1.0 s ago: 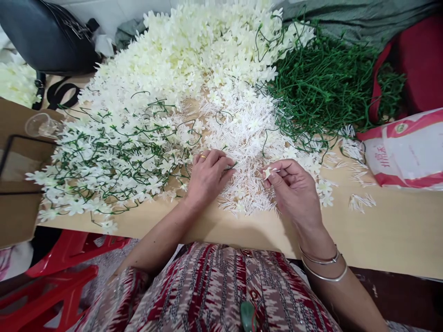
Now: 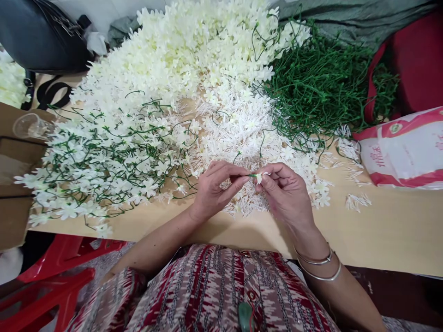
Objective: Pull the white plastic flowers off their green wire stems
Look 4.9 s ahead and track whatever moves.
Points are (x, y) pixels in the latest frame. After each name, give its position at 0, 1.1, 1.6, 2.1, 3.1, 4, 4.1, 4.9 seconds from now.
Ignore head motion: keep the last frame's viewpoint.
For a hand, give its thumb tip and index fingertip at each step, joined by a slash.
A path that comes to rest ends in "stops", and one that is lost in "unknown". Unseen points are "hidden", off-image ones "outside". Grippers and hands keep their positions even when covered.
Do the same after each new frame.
small white plastic flower: (260, 177) (249, 178) (254, 178) (253, 178) (256, 173) hidden hidden hidden
green wire stem: (251, 175) (244, 182) (247, 178) (248, 178) (251, 176) hidden hidden hidden
curved green wire stem: (262, 143) (262, 143) (262, 143) (262, 143) (262, 143) (260, 136) (258, 140) (239, 169)
left hand: (250, 179)/(249, 176) (246, 182)/(246, 182) (248, 181)/(251, 178) (248, 181)/(248, 182) (251, 179)/(253, 178) (234, 171)/(243, 158) (240, 172)/(246, 163) (239, 182)/(240, 179)
right hand: (258, 176)/(258, 176) (248, 181)/(250, 183) (253, 177)/(253, 179) (251, 179)/(253, 181) (258, 174)/(261, 171) (257, 142)/(262, 149) (258, 144)/(262, 151) (257, 142)/(249, 144)

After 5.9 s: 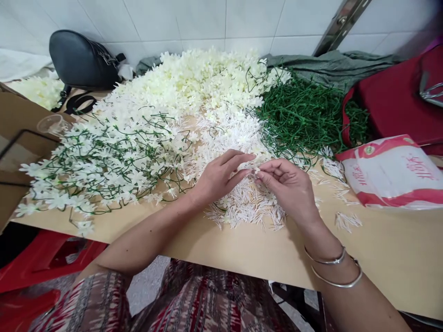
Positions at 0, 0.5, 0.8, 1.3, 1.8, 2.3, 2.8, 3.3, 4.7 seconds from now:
small white plastic flower: (255, 168) (241, 164) (234, 161) (240, 168) (240, 170) (238, 162) (242, 163) (247, 165) (254, 170)
left hand: (249, 171)/(255, 160) (242, 165)/(237, 166) (233, 161)/(233, 161) (237, 172)/(240, 171) (238, 171)/(236, 171) (236, 163)/(239, 158) (240, 162)/(243, 159) (241, 166)/(246, 160) (250, 180)/(256, 175)
right hand: (257, 173)/(261, 170) (250, 176)/(252, 170) (255, 176)/(253, 180) (254, 176)/(252, 179) (246, 178)/(252, 186) (247, 180)/(244, 181) (255, 175)/(251, 175) (259, 173)/(256, 174) (253, 174)/(256, 165)

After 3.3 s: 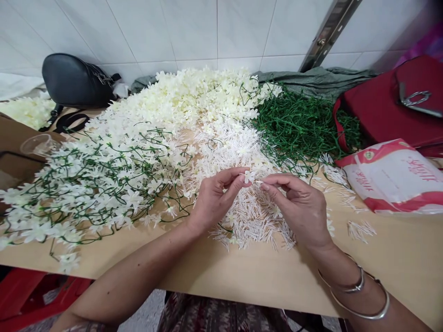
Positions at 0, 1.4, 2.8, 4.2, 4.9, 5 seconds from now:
curved green wire stem: (225, 227) (225, 227) (225, 227) (246, 187) (250, 196) (250, 196)
small white plastic flower: (252, 177) (260, 183) (265, 186) (263, 191) stops
left hand: (247, 179)/(250, 172) (257, 194)/(263, 187) (245, 179)/(248, 176) (242, 186)/(248, 185) (252, 197)/(249, 201) (252, 198)/(248, 201)
right hand: (265, 185)/(263, 186) (259, 186)/(261, 176) (268, 183)/(274, 186) (261, 192)/(265, 187) (261, 197)/(268, 191) (261, 196)/(267, 192)

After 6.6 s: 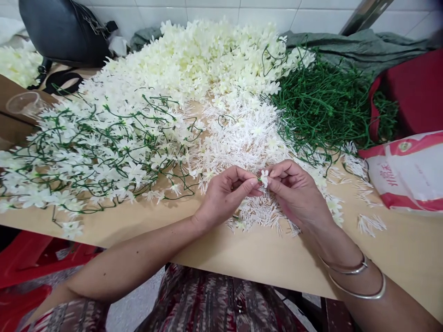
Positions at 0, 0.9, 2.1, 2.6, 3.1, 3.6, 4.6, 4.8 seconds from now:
curved green wire stem: (258, 183) (259, 178) (257, 176) (257, 181) (251, 164) (238, 161) (215, 156) (215, 156)
left hand: (263, 182)/(253, 185) (264, 179)/(255, 181) (261, 178)/(255, 180) (262, 182)/(256, 187) (255, 167)/(249, 170) (230, 161)/(234, 152) (248, 170)/(240, 175) (252, 169)/(239, 174)
right hand: (261, 182)/(273, 178) (262, 180)/(270, 177) (265, 179)/(264, 172) (259, 184)/(263, 182) (279, 171)/(278, 164) (275, 163)/(268, 157) (273, 171)/(275, 168) (266, 176)/(272, 172)

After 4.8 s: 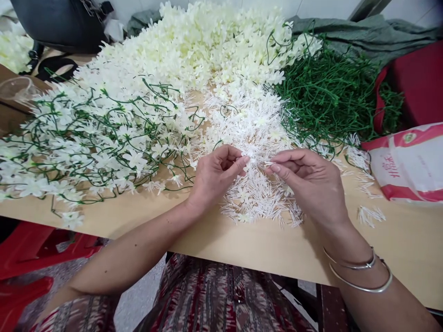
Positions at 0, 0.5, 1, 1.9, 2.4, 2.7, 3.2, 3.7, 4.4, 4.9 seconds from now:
curved green wire stem: (217, 144) (217, 144) (217, 144) (217, 144) (217, 144) (217, 144) (217, 144) (216, 152) (214, 160) (223, 176)
small white plastic flower: (250, 157) (250, 160) (260, 164) (267, 161) (264, 159) (265, 160) (271, 163) (270, 165) (272, 168) (274, 164)
left hand: (254, 159)/(241, 164) (251, 160)/(244, 160) (265, 167)/(259, 162) (269, 169)/(263, 165) (269, 165)/(261, 164) (270, 166)/(263, 165) (269, 168)/(269, 167) (240, 145)/(240, 143) (217, 148)/(217, 140) (225, 180)/(225, 182)
right hand: (269, 165)/(274, 162) (273, 165)/(275, 163) (268, 169)/(266, 170) (267, 167)/(266, 167) (265, 167)/(264, 169) (267, 165)/(265, 167) (267, 165)/(277, 148) (271, 167)/(275, 169) (272, 169)/(277, 168) (272, 166)/(275, 165)

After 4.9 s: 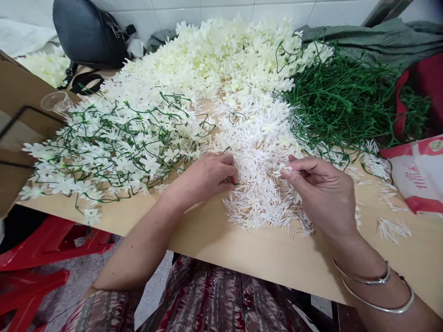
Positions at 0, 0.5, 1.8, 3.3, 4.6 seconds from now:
curved green wire stem: (231, 180) (272, 178) (248, 199) (250, 202) (252, 202)
small white plastic flower: (284, 170) (288, 173) (283, 176) (273, 176) (273, 172)
left hand: (234, 184)/(233, 186) (275, 183)/(273, 181) (276, 178)/(267, 182) (274, 177)/(263, 182) (272, 174)/(263, 177)
right hand: (281, 172)/(285, 171) (284, 173)/(287, 172) (277, 178)/(290, 176) (272, 179)/(274, 175) (274, 174)/(275, 164)

